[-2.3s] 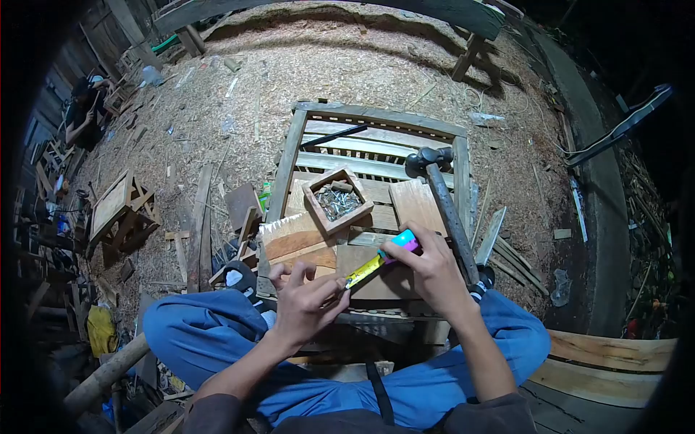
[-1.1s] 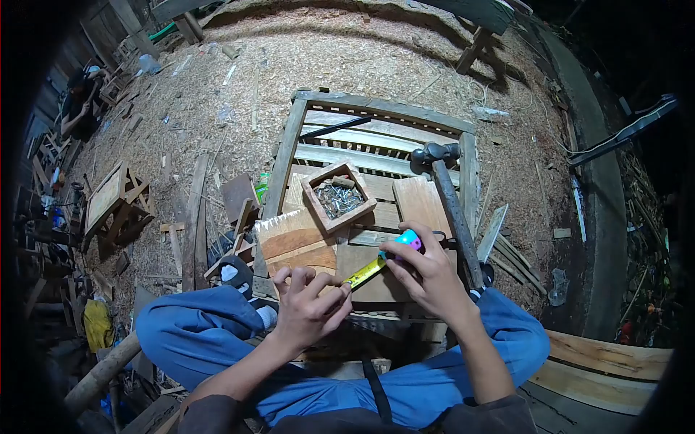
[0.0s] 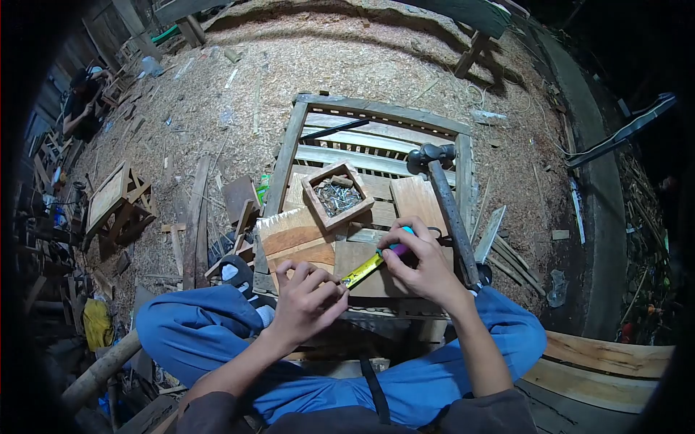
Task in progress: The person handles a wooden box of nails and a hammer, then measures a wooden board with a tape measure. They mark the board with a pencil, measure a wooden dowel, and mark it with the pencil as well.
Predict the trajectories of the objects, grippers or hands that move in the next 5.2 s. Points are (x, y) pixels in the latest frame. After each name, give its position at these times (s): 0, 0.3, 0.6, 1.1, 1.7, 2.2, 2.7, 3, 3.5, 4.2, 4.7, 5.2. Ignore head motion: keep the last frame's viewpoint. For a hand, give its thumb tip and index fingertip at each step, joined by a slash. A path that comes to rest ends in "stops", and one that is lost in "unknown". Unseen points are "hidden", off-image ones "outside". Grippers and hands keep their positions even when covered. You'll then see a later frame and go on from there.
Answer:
blue and pink tape measure: (400, 241) (401, 242) (399, 242) (394, 238) (388, 235) (386, 236) (386, 236) (385, 235) (384, 237) (358, 231) (356, 231) (373, 237)
right hand: (385, 258)/(385, 245) (386, 258)/(385, 246) (384, 258)/(383, 245) (382, 257)/(380, 244) (374, 259)/(372, 239) (370, 261)/(365, 240) (376, 258)/(366, 240) (377, 259)/(366, 242) (373, 262)/(366, 244) (352, 254)/(343, 224) (351, 252)/(339, 224) (371, 257)/(360, 233)

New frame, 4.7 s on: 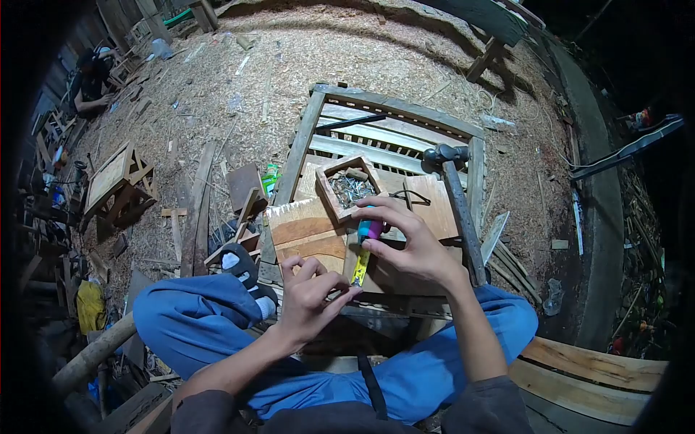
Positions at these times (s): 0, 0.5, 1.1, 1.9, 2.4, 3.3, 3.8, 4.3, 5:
blue and pink tape measure: (371, 225) (388, 232) (398, 238) (395, 241) (394, 243) (413, 254) (479, 267) (479, 271) (484, 263)
dark brown wooden board: (395, 269) (395, 269) (395, 269) (395, 269) (395, 269) (395, 269) (421, 271) (413, 270) (353, 210)
left hand: (356, 294)/(344, 289) (357, 295)/(354, 288) (353, 296)/(350, 290) (353, 291)/(346, 276) (356, 292)/(351, 275) (354, 281)/(360, 259) (402, 304)/(410, 249) (390, 299)/(407, 254) (380, 268)/(377, 231)
right hand: (366, 246)/(355, 216) (384, 253)/(376, 227) (393, 256)/(386, 232) (389, 254)/(387, 238) (384, 257)/(387, 239) (399, 261)/(411, 238) (465, 259)/(473, 254) (464, 265)/(476, 253) (472, 256)/(505, 220)

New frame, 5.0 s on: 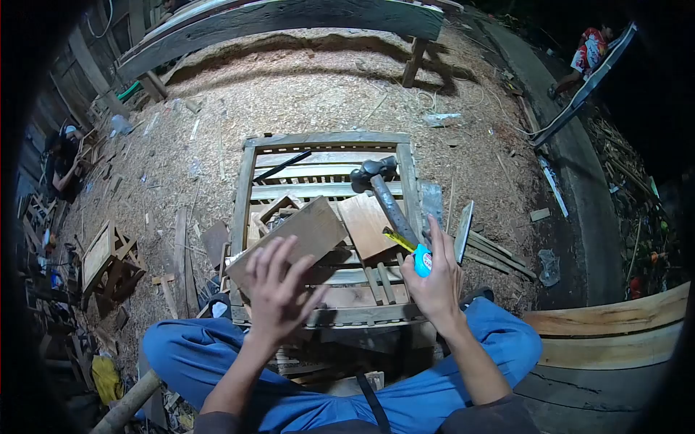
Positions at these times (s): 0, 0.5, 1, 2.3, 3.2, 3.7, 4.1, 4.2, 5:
blue and pink tape measure: (422, 261) (431, 277) (425, 277) (453, 276) (420, 277) (399, 283) (389, 287) (387, 288) (362, 295)
thin wooden dowel: (387, 283) (387, 283) (387, 283) (387, 283) (370, 284) (361, 292) (349, 290) stops
left hand: (321, 289)/(307, 258) (361, 323)/(358, 277) (314, 294)/(324, 265) (377, 301)/(392, 287) (338, 331)/(348, 324) (321, 313)/(325, 307) (322, 294)/(314, 269) (322, 295)/(313, 272) (317, 290)/(312, 261)
right hand: (409, 258)/(432, 215) (417, 277)/(433, 234) (411, 275)/(418, 234) (440, 272)/(442, 241) (409, 267)/(410, 227) (384, 281)/(391, 233) (370, 292)/(373, 248) (368, 292)/(371, 249) (345, 298)/(349, 250)

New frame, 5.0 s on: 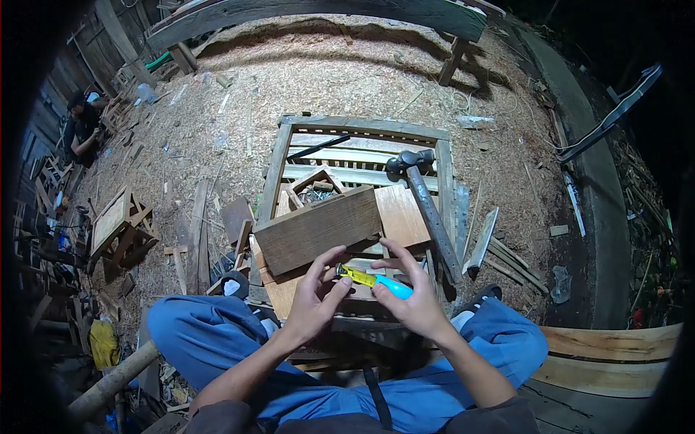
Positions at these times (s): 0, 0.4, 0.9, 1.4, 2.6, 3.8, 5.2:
blue and pink tape measure: (393, 288) (386, 292) (388, 294) (388, 290) (374, 265) (371, 162) (423, 277)
thin wooden dowel: (376, 283) (378, 283) (381, 283) (391, 280) (368, 259) (365, 134) (415, 272)
black pencil: (319, 146) (319, 146) (319, 146) (319, 146) (319, 146) (326, 146) (337, 244)
left hand: (348, 278)/(344, 247) (347, 276)/(335, 246) (349, 279)/(347, 257) (352, 277)/(335, 269) (331, 245)/(318, 226) (321, 154)/(318, 142) (346, 256)/(347, 236)
right hand: (375, 289)/(384, 240) (370, 298)/(376, 252) (373, 302)/(375, 248) (376, 296)/(387, 254) (359, 268)/(357, 236) (358, 158)/(370, 142) (405, 284)/(408, 260)

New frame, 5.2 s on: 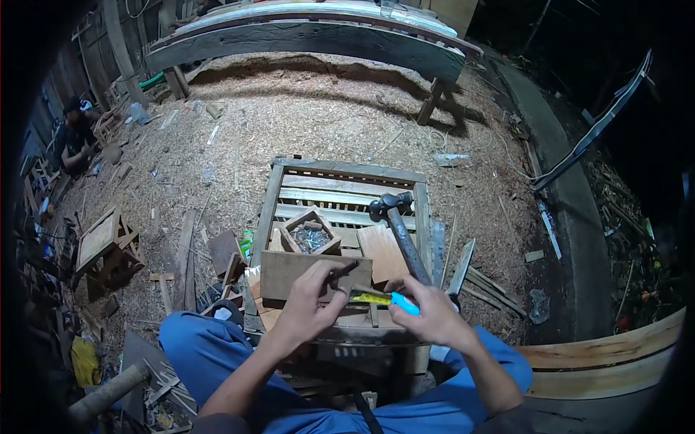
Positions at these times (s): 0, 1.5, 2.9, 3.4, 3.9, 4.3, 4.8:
blue and pink tape measure: (405, 304) (406, 301) (411, 293) (413, 293) (420, 292) stops
thin wooden dowel: (400, 298) (405, 292) (407, 285) (410, 285) (415, 282) stops
black pencil: (331, 278) (329, 275) (334, 265) (339, 253) (345, 257) (332, 268) (349, 262)
left hand: (339, 288)/(339, 271) (360, 282)/(360, 278) (341, 259)/(343, 257) (350, 246)/(345, 247) (361, 258)/(353, 248) (358, 254)/(342, 255) (354, 258)/(354, 255)
right hand: (391, 310)/(392, 290) (392, 306)/(399, 283) (396, 295)/(404, 278) (399, 294)/(408, 275) (405, 294)/(414, 275) unknown

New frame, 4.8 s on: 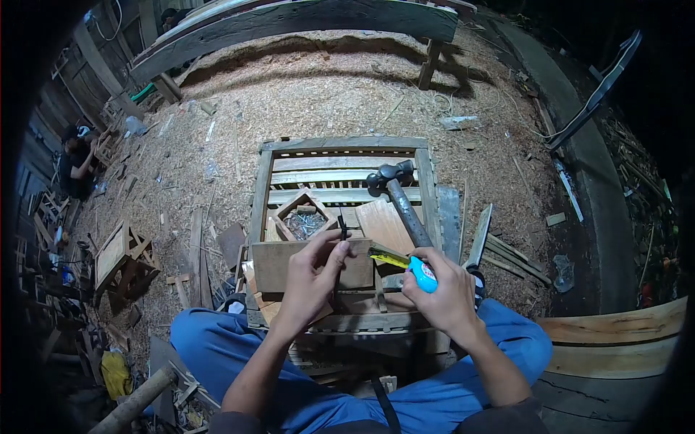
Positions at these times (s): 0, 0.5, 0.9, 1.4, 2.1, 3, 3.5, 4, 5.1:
blue and pink tape measure: (422, 275) (408, 281) (409, 282) (412, 283) (408, 286) (407, 282) (410, 277) (408, 277) (402, 281)
thin wooden dowel: (417, 263) (404, 268) (404, 271) (409, 272) (413, 270) (411, 266) stops
black pencil: (338, 248) (332, 268) (328, 271) (321, 275) (317, 267) (319, 265) (337, 259) (368, 300) (356, 306)
left hand: (343, 243)/(346, 239) (350, 261)/(351, 241) (354, 263)/(355, 257) (353, 283)/(356, 263) (360, 274)/(356, 264) (360, 269)/(353, 258) (334, 270)/(337, 263) (365, 297)/(377, 269) (369, 292)/(374, 277)
right hand: (407, 277)/(416, 255) (392, 285)/(401, 261) (393, 286)/(402, 264) (396, 288)/(403, 266) (390, 293)/(398, 263) (391, 288)/(406, 261) (392, 282)/(410, 258) (391, 285)/(408, 256) (385, 286)/(403, 261)

